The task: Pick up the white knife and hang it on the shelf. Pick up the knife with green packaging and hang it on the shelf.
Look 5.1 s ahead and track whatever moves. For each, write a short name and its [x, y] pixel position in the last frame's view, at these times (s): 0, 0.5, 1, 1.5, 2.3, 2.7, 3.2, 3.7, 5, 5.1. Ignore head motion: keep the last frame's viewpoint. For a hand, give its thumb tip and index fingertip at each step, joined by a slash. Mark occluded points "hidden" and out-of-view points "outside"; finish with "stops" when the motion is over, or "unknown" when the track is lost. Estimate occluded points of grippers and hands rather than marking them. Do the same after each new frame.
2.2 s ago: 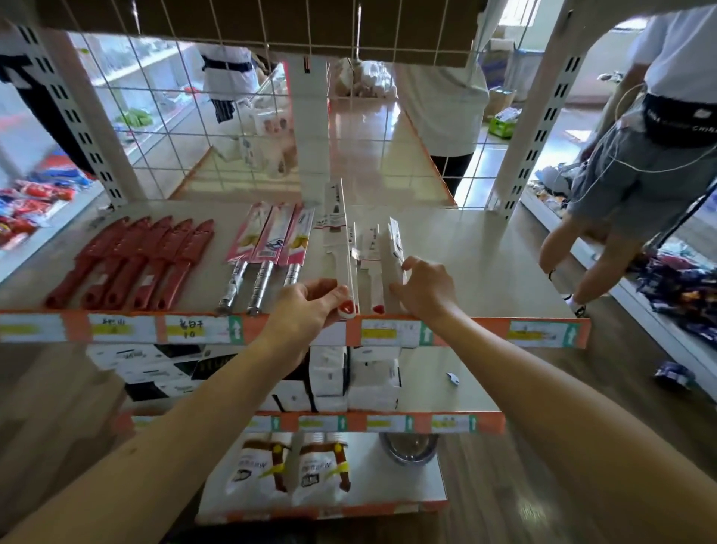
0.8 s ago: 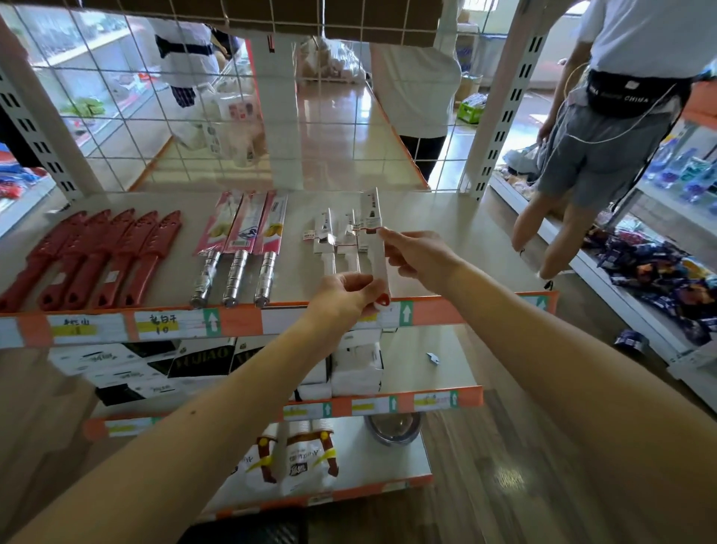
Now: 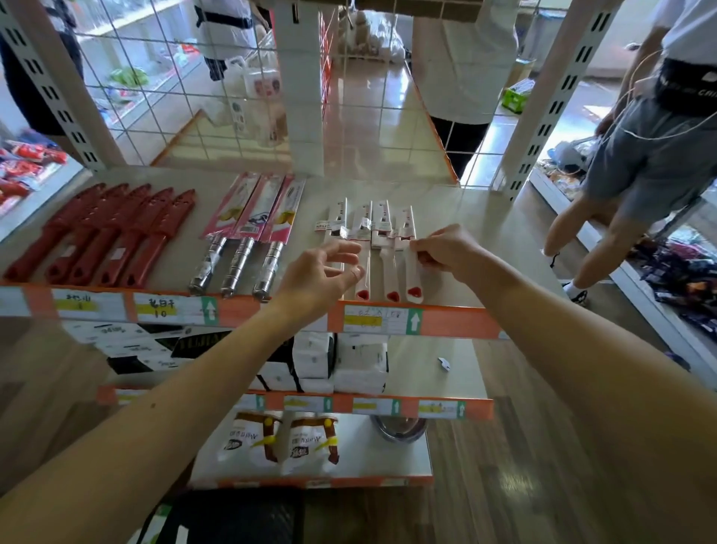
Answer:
left hand: [364, 265]/[362, 244] [368, 276]/[370, 250] [415, 328]/[429, 284] [380, 329]/[392, 279] [101, 493]/[134, 415] outside outside outside outside outside
right hand: [408, 246]/[415, 253] [414, 240]/[419, 245] [406, 242]/[408, 239] [392, 230]/[392, 223] [206, 406]/[223, 388] outside outside outside outside outside

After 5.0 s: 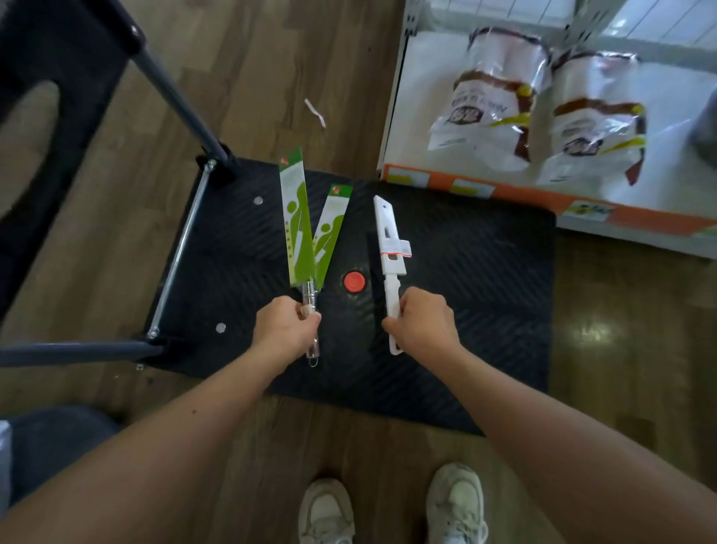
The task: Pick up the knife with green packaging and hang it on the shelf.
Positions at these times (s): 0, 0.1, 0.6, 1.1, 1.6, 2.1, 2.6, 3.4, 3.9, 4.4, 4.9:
white knife with red-tipped handle: [391, 269] [402, 249] hidden hidden hidden hidden hidden hidden hidden hidden hidden
steel knife in green packaging: [301, 252] [312, 218] hidden hidden hidden hidden hidden hidden hidden hidden hidden
left hand: [315, 307]/[311, 323] [324, 284]/[318, 299] unknown
right hand: [387, 318]/[398, 311] [398, 304]/[411, 297] unknown

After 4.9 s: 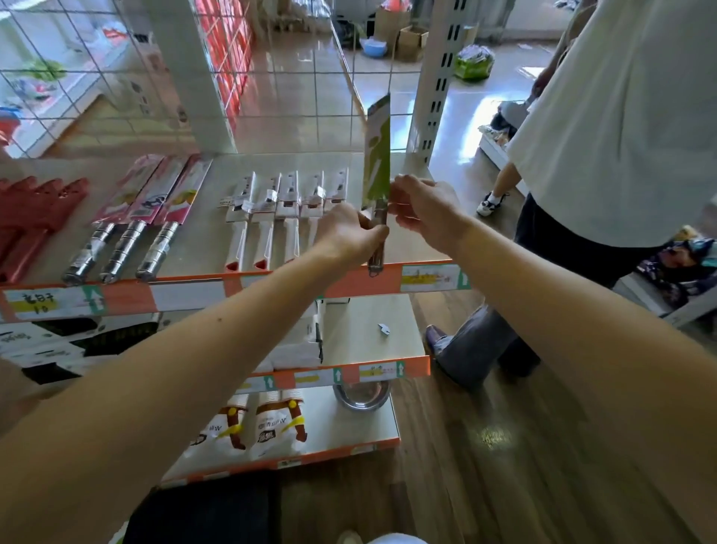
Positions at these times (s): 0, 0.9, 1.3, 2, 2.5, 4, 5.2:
steel knife in green packaging: [378, 185] [379, 202] stops
left hand: [388, 222]/[380, 240] [399, 224]/[380, 216] [317, 206]/[309, 190] [42, 386]/[63, 354] outside outside outside
right hand: [392, 179]/[387, 191] [387, 200]/[394, 208] [373, 192]/[372, 189] [160, 354]/[173, 345] outside outside outside

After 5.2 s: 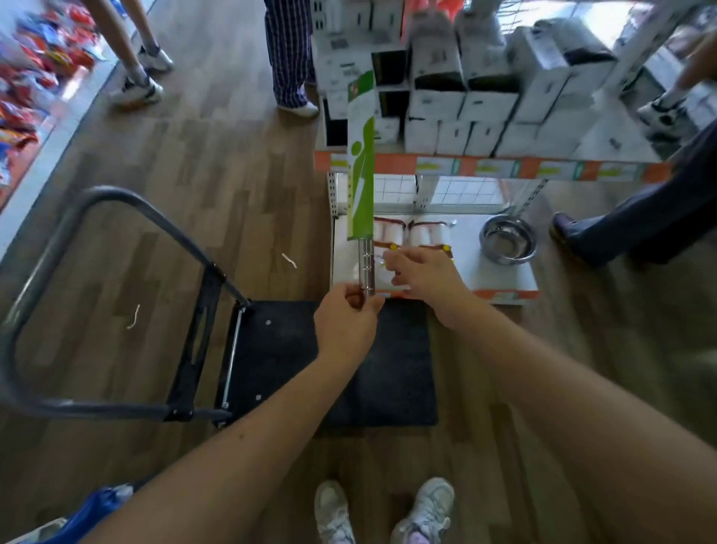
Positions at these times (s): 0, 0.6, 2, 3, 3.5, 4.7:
steel knife in green packaging: [362, 200] [537, 74] outside outside outside outside
left hand: [379, 291]/[370, 286] [572, 205]/[549, 212] outside outside outside outside
right hand: [381, 251]/[381, 264] [540, 161]/[537, 166] outside outside outside outside

